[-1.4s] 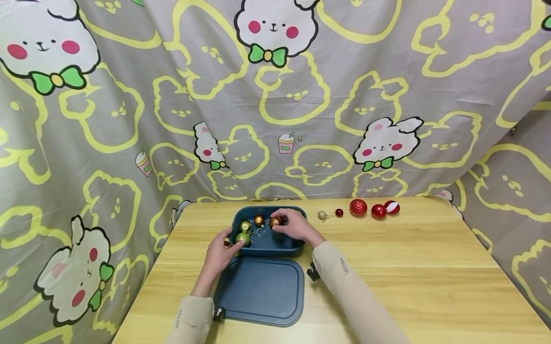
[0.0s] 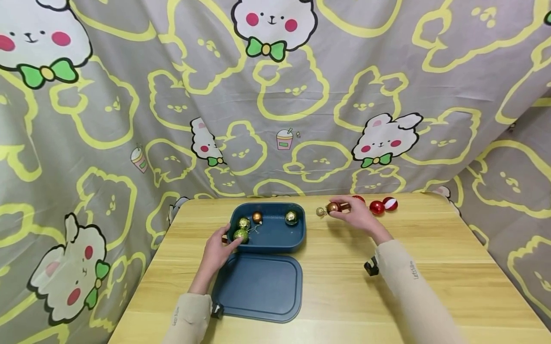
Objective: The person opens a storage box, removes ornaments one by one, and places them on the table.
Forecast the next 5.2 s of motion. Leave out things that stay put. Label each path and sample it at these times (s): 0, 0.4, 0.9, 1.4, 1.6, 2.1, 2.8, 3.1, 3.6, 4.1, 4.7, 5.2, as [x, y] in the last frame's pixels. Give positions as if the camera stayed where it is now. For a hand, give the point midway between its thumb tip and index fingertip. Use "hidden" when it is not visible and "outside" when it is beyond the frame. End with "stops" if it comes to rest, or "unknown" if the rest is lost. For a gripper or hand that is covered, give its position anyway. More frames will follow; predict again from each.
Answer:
large copper ornament ball: [332, 208] [363, 211] [390, 214] [396, 220] stops
right hand: [331, 207] [362, 210] [389, 214] [397, 218] [396, 218] [397, 218] [399, 195] [365, 193] [287, 208] [248, 227] [237, 235] [239, 232]

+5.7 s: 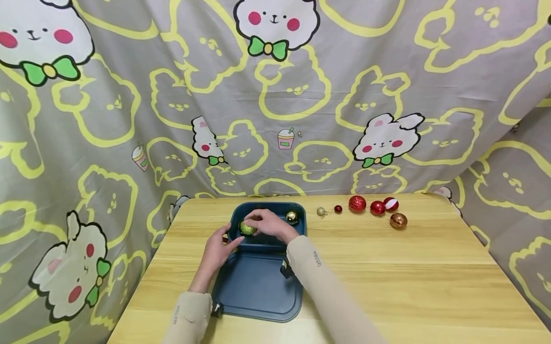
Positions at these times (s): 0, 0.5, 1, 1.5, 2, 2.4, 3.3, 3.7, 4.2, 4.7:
green glitter ornament ball: [247, 227] [258, 220] [282, 214] [307, 214] [337, 218] [357, 219] [373, 219] [374, 219] [374, 221] hidden
right hand: [243, 223] [254, 215] [279, 210] [306, 208] [337, 212] [358, 213] [371, 216] [372, 216] [375, 210] [347, 204]

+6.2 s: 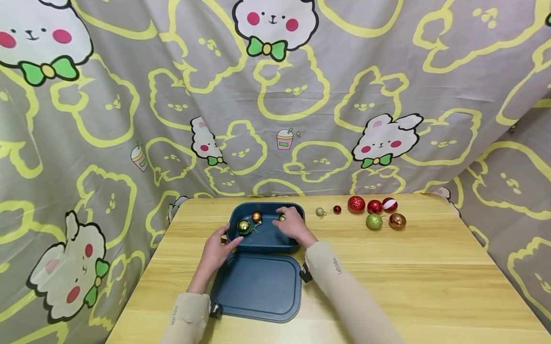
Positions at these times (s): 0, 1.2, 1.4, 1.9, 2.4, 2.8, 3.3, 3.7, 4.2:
shiny gold ornament ball: [283, 219] [274, 221] [275, 219] [285, 213] [304, 209] [318, 208] [339, 211] [349, 215] [353, 221]
right hand: [274, 216] [270, 221] [271, 218] [282, 212] [303, 208] [317, 206] [339, 208] [350, 213] [353, 217]

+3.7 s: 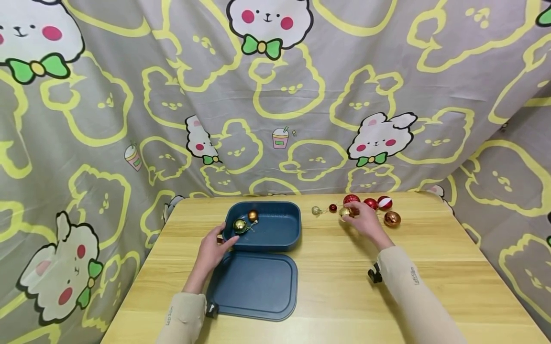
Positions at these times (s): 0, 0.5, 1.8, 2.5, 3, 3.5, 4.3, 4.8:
shiny gold ornament ball: [344, 214] [349, 219] [350, 220] [361, 221] stops
right hand: [346, 212] [349, 215] [351, 212] [315, 207] [278, 212] [254, 220] [236, 227] [233, 235]

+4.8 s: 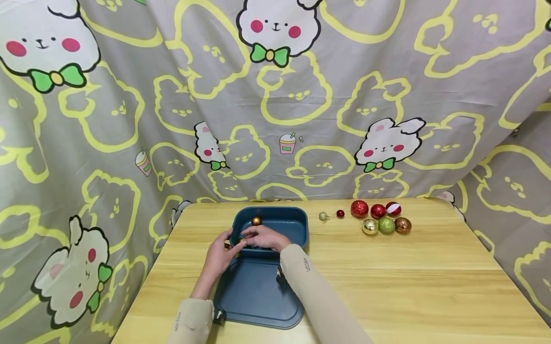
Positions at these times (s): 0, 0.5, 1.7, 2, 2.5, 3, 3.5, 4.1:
shiny gold ornament ball: [247, 240] [246, 240] [248, 229] [254, 229] [262, 227] [277, 221] [302, 216] [325, 218]
right hand: [241, 240] [241, 243] [246, 229] [253, 227] [261, 226] [277, 220] [302, 215] [327, 217]

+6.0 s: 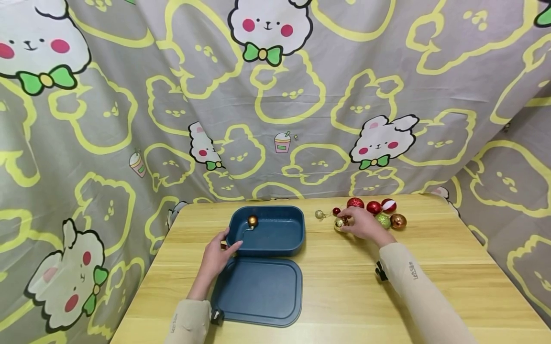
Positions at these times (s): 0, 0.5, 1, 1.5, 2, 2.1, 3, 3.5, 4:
right hand: [340, 224] [343, 223] [347, 221] [345, 216] [324, 214] [318, 213] [263, 214] [252, 223] [248, 228]

